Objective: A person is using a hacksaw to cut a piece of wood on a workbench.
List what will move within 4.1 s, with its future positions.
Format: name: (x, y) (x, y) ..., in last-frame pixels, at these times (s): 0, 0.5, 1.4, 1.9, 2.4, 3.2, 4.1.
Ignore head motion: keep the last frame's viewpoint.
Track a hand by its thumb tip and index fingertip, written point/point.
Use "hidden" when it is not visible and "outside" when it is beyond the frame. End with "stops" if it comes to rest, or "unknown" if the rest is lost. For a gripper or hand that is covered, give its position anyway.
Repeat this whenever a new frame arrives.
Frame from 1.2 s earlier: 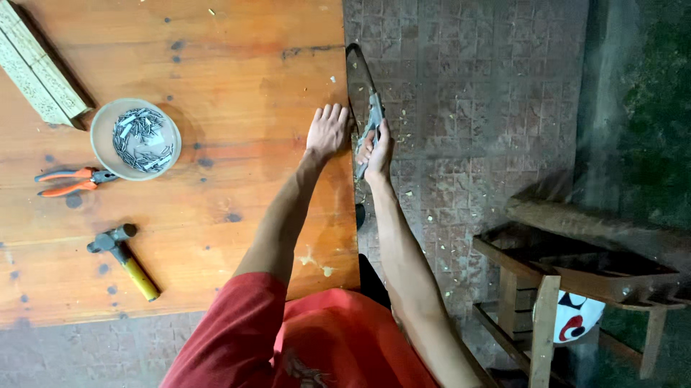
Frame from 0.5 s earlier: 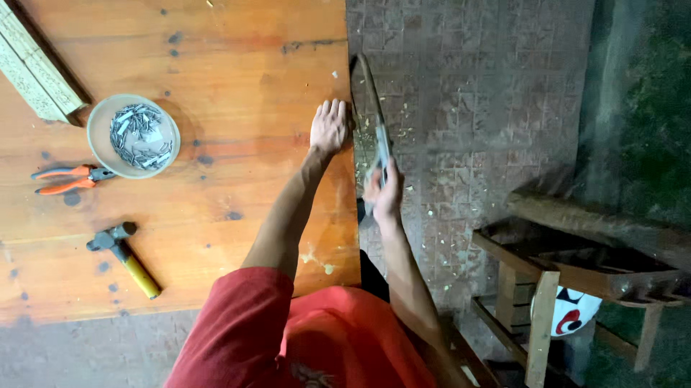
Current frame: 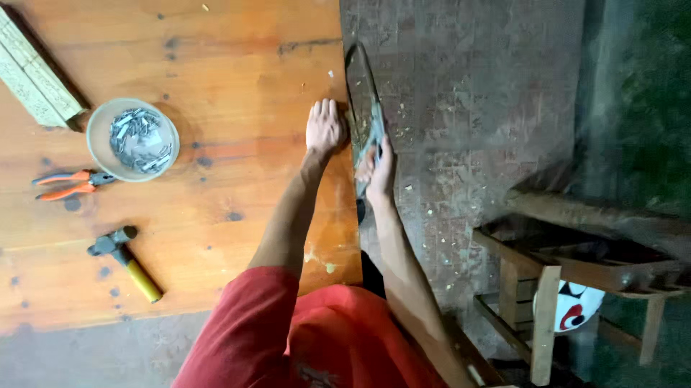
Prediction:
hacksaw with metal frame: (365, 111) (369, 139) (379, 127) (360, 161) (328, 187) (315, 196) (302, 221)
small wooden block: hidden (341, 120) (308, 130) (288, 136) (256, 150) stops
left hand: (342, 120)/(334, 108) (341, 121)/(334, 112) (344, 115)/(334, 111) (304, 144)/(280, 128) (276, 160)/(258, 149) (295, 236)/(291, 231) (277, 236)/(275, 206)
right hand: (391, 136)/(374, 170) (402, 178)/(385, 210) (396, 160)/(386, 192) (354, 223)/(373, 242) (312, 259)/(336, 266) (296, 272)/(315, 261) (299, 224)/(298, 207)

